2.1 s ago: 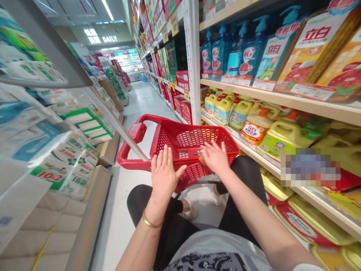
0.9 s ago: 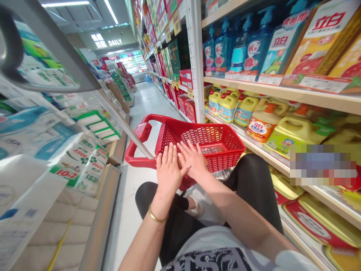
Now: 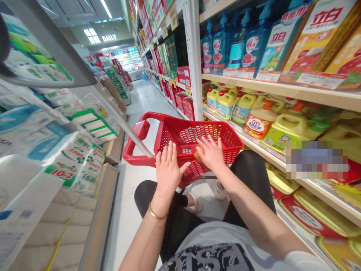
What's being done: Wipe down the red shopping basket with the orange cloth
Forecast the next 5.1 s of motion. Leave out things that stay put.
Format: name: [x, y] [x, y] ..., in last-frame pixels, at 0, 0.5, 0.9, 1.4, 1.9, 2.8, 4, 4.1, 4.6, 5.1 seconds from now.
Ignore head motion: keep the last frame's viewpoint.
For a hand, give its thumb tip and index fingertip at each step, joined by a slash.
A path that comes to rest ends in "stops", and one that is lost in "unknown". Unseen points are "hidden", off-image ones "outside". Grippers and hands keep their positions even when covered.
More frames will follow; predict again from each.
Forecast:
orange cloth: [199, 156] [183, 159] [226, 156] [191, 156] [200, 156] [193, 155] [229, 155] [231, 156] [191, 157] [224, 160]
right hand: [198, 148]/[198, 140] [181, 153]/[179, 144] [224, 141]/[221, 138] [188, 152]/[187, 145] [202, 147]/[200, 143] [190, 152]/[191, 143] [228, 141]/[225, 138] [230, 140]/[227, 138] [186, 157]/[186, 145] [220, 152]/[218, 144]

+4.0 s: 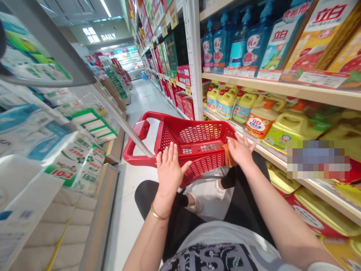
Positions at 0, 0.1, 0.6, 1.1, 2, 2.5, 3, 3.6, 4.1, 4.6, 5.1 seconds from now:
orange cloth: [229, 155] [231, 156] [191, 157] [224, 160] [210, 191] [203, 163] [220, 157] [201, 158] [211, 160] [199, 155] [187, 155]
left hand: [188, 160]/[176, 144] [188, 159]/[176, 143] [188, 160]/[177, 144] [189, 160]/[179, 146] [201, 174]/[206, 173] [187, 149]/[186, 140] [182, 153]/[174, 140] [191, 159]/[180, 143] stops
right hand: [228, 141]/[225, 138] [230, 140]/[226, 138] [186, 156]/[186, 145] [220, 152]/[218, 144] [210, 175]/[204, 173] [208, 144]/[212, 132] [208, 149]/[205, 138] [188, 154]/[187, 143] [206, 155]/[201, 147] [201, 141]/[197, 136] [182, 160]/[180, 145]

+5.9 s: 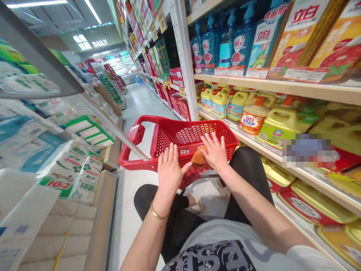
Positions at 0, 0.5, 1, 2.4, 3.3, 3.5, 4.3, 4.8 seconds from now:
orange cloth: [202, 157] [195, 160] [202, 159] [218, 155] [200, 158] [202, 158] [214, 155] [202, 159]
right hand: [202, 149]/[202, 137] [183, 156]/[182, 143] [197, 150]/[198, 142] [218, 143]/[220, 136] [185, 157]/[184, 144] [189, 156]/[187, 145] [205, 148]/[204, 140] [189, 156]/[187, 143]

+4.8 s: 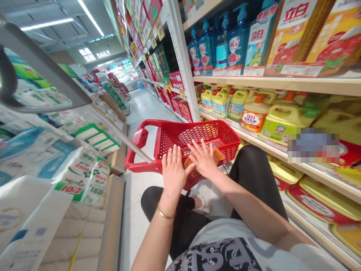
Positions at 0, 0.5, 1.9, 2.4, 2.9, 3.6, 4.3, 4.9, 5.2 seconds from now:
orange cloth: [204, 159] [213, 156] [211, 158] [223, 153] [211, 158] [209, 159] [208, 159] [204, 158] [223, 154]
right hand: [191, 156]/[189, 144] [202, 149]/[202, 140] [201, 150]/[199, 143] [216, 143]/[218, 134] [204, 150]/[201, 144] [200, 151]/[198, 145] [199, 153]/[195, 147] [188, 158]/[184, 149] [221, 144]/[220, 137]

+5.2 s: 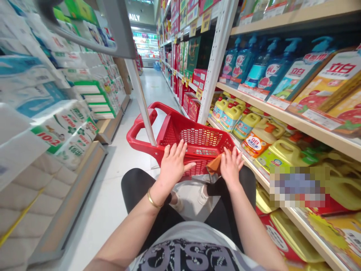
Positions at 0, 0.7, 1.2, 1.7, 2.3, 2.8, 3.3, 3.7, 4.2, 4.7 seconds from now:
orange cloth: [219, 164] [216, 162] [209, 163] [200, 160] [214, 165] [222, 163] [203, 161] [205, 163] [220, 163] [205, 163]
right hand: [222, 154]/[223, 147] [211, 153]/[220, 145] [207, 154]/[209, 145] [190, 153]/[190, 145] [212, 152]/[212, 147] [223, 152]/[222, 147] [197, 154]/[197, 146] [202, 151]/[200, 145] [219, 153]/[218, 148] [200, 154]/[200, 147]

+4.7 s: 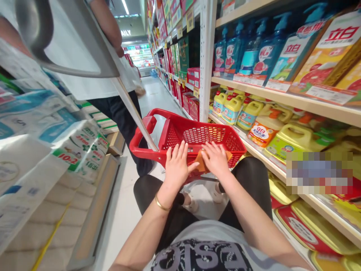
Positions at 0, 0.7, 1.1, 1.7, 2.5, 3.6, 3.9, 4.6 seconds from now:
orange cloth: [210, 160] [207, 159] [221, 162] [227, 159] [211, 160] [225, 159] [212, 162] [212, 161]
right hand: [204, 152]/[203, 145] [201, 153]/[199, 144] [214, 149]/[213, 143] [223, 149]/[222, 142] [200, 150]/[200, 145] [221, 148]/[222, 141] [203, 152]/[203, 143] [203, 153]/[202, 144]

